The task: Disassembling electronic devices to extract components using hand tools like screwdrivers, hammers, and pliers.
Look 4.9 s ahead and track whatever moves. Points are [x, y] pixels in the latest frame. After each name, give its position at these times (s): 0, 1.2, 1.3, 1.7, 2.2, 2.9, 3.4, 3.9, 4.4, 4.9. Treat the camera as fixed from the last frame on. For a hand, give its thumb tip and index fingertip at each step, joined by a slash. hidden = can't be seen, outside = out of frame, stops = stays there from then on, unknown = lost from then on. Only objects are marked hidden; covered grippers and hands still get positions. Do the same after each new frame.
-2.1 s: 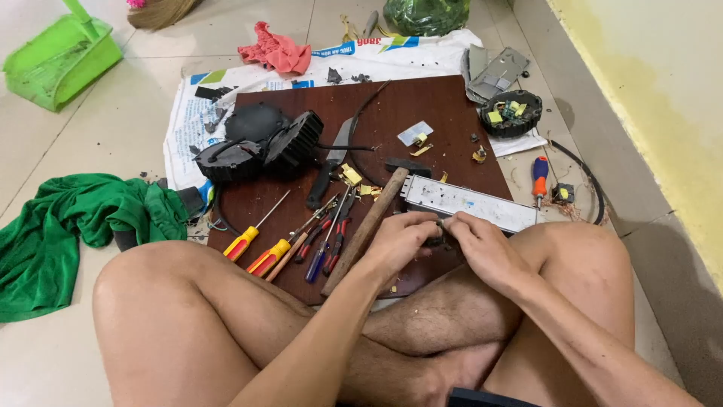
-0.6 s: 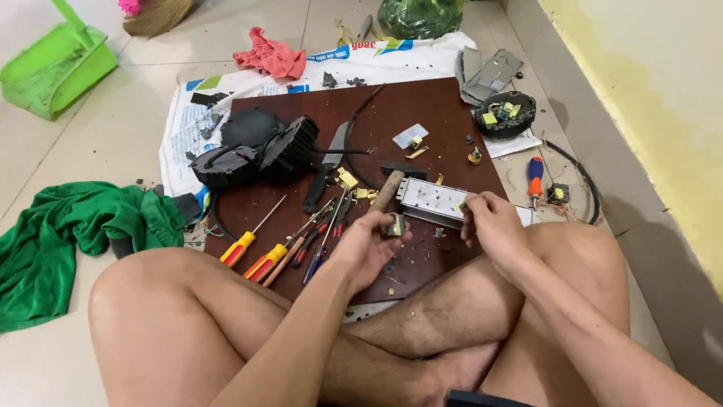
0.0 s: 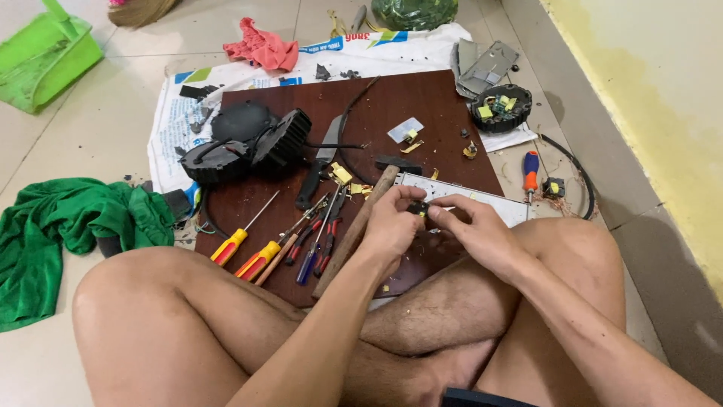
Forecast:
small black and yellow transformer: [419, 210] [426, 197] [427, 195] [438, 191] [443, 194] stops
blue and orange screwdriver: [530, 179] [530, 179] [530, 179] [530, 179] [530, 179] [527, 171] [513, 133] [488, 151] [477, 154] [470, 154]
left hand: [427, 230]/[429, 195] [426, 210]/[423, 194] [427, 208]/[424, 192] [435, 208]/[428, 195] [423, 216]/[412, 195] [360, 244]/[349, 228] stops
right hand: [427, 212]/[423, 205] [463, 200]/[462, 189] [463, 195]/[462, 186] [447, 199]/[442, 180] [518, 190]/[532, 195] [517, 183]/[533, 200] [510, 155]/[507, 152] [469, 171]/[486, 158] [457, 171]/[475, 162] [454, 173]/[470, 163]

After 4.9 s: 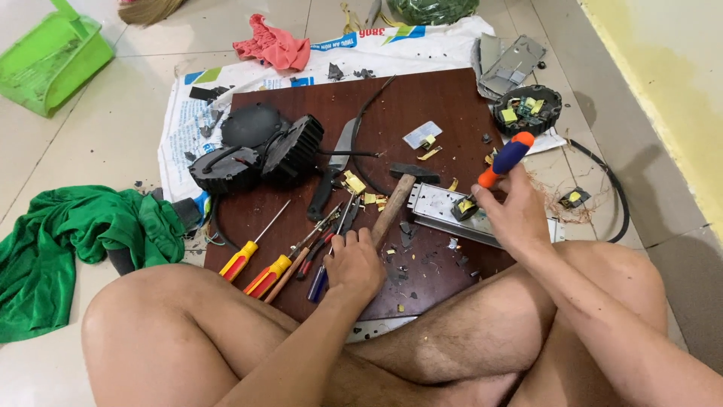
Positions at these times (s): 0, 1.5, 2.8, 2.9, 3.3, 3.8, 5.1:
small black and yellow transformer: [464, 208] [464, 208] [464, 208] [464, 208] [464, 208] [464, 208] [417, 216]
hammer with wooden handle: [381, 230] [494, 145] [471, 156] [487, 111] [504, 111] [429, 143] [373, 234]
blue and orange screwdriver: [497, 170] [493, 175] [481, 173] [486, 163] [493, 165] [465, 198] [471, 207]
left hand: [374, 258]/[365, 246] [478, 211]/[444, 221] [460, 218]/[422, 227] [476, 176]/[437, 193] [493, 194]/[450, 211] [429, 198]/[402, 209] [436, 229]/[419, 211]
right hand: [478, 188]/[495, 176] [483, 203]/[490, 165] [475, 200]/[484, 171] [474, 193]/[486, 180] [469, 201]/[481, 194] [497, 201]/[495, 195] [506, 193]/[500, 196]

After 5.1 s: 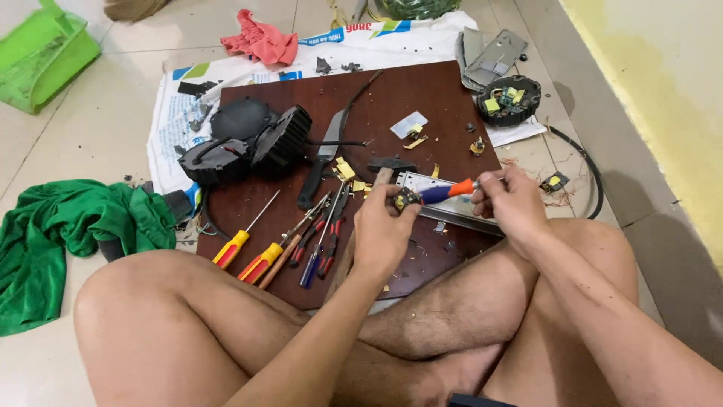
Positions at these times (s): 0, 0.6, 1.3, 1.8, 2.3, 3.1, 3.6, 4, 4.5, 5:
small black and yellow transformer: [403, 200] [437, 196] [444, 198] [444, 194] [451, 202] [449, 194] [445, 186] [440, 182] stops
blue and orange screwdriver: [454, 190] [437, 241] [437, 241] [437, 241] [437, 241] [437, 241] [437, 241] [437, 241] [418, 241] [506, 159]
left hand: [420, 210]/[404, 194] [437, 204]/[419, 190] [435, 203]/[426, 190] [445, 201]/[433, 186] [459, 213]/[441, 197] [445, 187]/[429, 188] [441, 199]/[433, 194] [439, 197]/[431, 184] [427, 194]/[415, 181] [426, 186]/[420, 176]
right hand: [488, 176]/[482, 179] [459, 201]/[449, 186] [462, 196]/[446, 196] [458, 200]/[445, 190] [459, 200]/[456, 201] [454, 194]/[452, 188] [455, 192]/[455, 183] [463, 205]/[461, 203] [435, 251]/[442, 247] [478, 165]/[485, 173]

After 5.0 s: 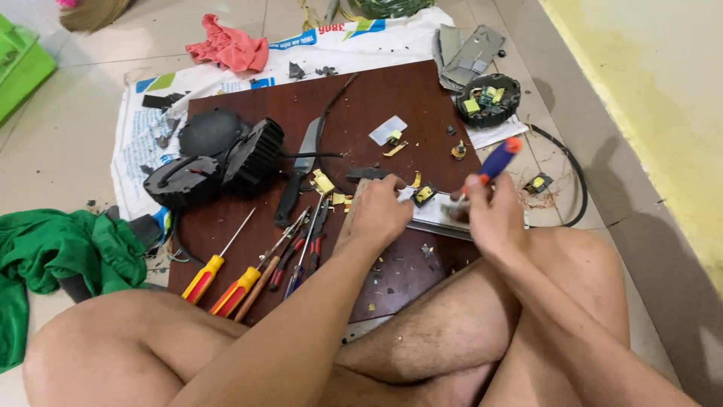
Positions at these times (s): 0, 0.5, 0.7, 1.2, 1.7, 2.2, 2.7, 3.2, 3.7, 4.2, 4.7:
small black and yellow transformer: [424, 194] [421, 189] [421, 189] [412, 192] [414, 196] [407, 194] [390, 217] [358, 259] stops
hammer with wooden handle: [352, 213] [352, 213] [352, 213] [352, 213] [352, 213] [352, 213] [352, 213] [331, 223] [349, 227] [361, 188] [357, 177]
blue and orange screwdriver: [488, 170] [458, 156] [448, 155] [421, 170] [449, 154] [435, 164] [419, 160] [412, 168] [420, 169] [419, 168] [423, 179]
left hand: [407, 199]/[402, 187] [425, 204]/[418, 188] [422, 203]/[419, 187] [414, 207]/[414, 191] [419, 208]/[410, 187] [404, 206]/[398, 200] [395, 216]/[384, 203] [335, 232]/[325, 231] [363, 254]/[348, 248] [374, 233]/[361, 234] [370, 216]/[354, 212]
right hand: [460, 176]/[467, 183] [438, 166]/[455, 161] [433, 167]/[448, 163] [418, 180]/[427, 170] [426, 167]/[441, 165] [412, 177]/[434, 172] [400, 178]/[430, 158] [395, 183]/[422, 168] [405, 189]/[427, 172] [412, 197]/[425, 177] [416, 204]/[429, 182]

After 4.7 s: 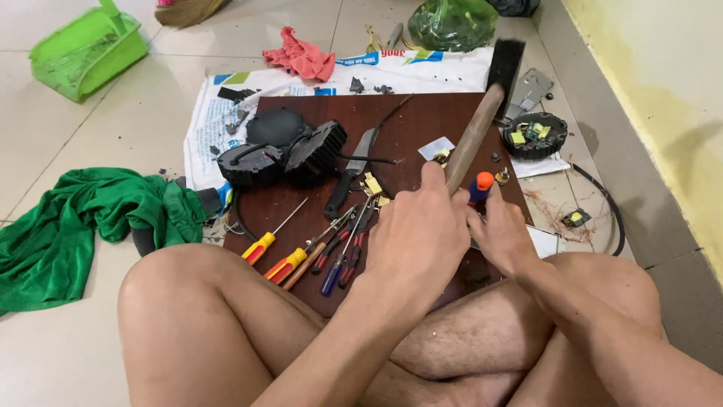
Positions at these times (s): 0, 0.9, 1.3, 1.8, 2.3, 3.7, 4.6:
small black and yellow transformer: [494, 202] [494, 202] [494, 202] [518, 192] [491, 211] stops
hammer with wooden handle: [461, 161] [410, 213] [391, 234] [391, 234] [396, 228] [527, 142] [563, 128]
blue and orange screwdriver: [480, 190] [561, 191] [573, 194] [553, 192] [510, 186] [515, 180] hidden
left hand: [458, 198]/[439, 197] [408, 233]/[392, 228] [463, 226]/[444, 208] [487, 226]/[475, 208] [413, 242]/[390, 220] [532, 193]/[488, 220] [560, 178]/[521, 202]
right hand: [468, 212]/[482, 195] [543, 185]/[555, 193] [551, 185]/[561, 196] [536, 186]/[543, 194] [490, 194]/[508, 195] [492, 198]/[504, 186] [500, 173]/[504, 189]

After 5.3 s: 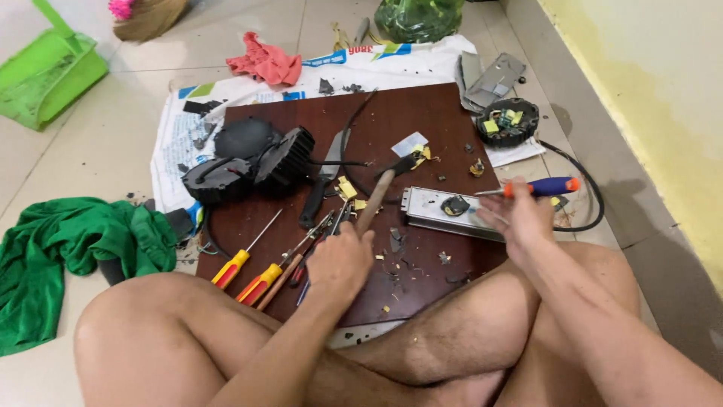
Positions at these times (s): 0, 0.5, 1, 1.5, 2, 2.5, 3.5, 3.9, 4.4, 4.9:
small black and yellow transformer: [454, 206] [453, 203] [451, 207] [443, 209] [438, 218] [438, 218] [438, 218] [438, 218] [438, 218] [444, 213]
hammer with wooden handle: [364, 220] [348, 240] [348, 240] [348, 240] [344, 232] [404, 199] [403, 189] [388, 179] [351, 233] [349, 235]
blue and orange screwdriver: [535, 189] [519, 190] [484, 180] [464, 174] [448, 179] [446, 179] [451, 183] [458, 189] [500, 196] [481, 197]
left hand: [369, 237]/[348, 240] [456, 219]/[434, 203] [449, 221]/[442, 208] [441, 222]/[434, 203] [337, 255]/[328, 242] [392, 243]/[383, 263] [398, 240]/[383, 257] [383, 220]/[376, 242] [355, 250]/[337, 249] [378, 242]/[361, 226]
right hand: [523, 175]/[514, 189] [504, 181]/[500, 193] [464, 190]/[478, 191] [442, 187]/[459, 185] [434, 193]/[456, 180] [437, 197]/[455, 187] [438, 199]/[461, 189] [442, 200]/[453, 201] [478, 203]/[492, 212] [438, 225]/[452, 203]

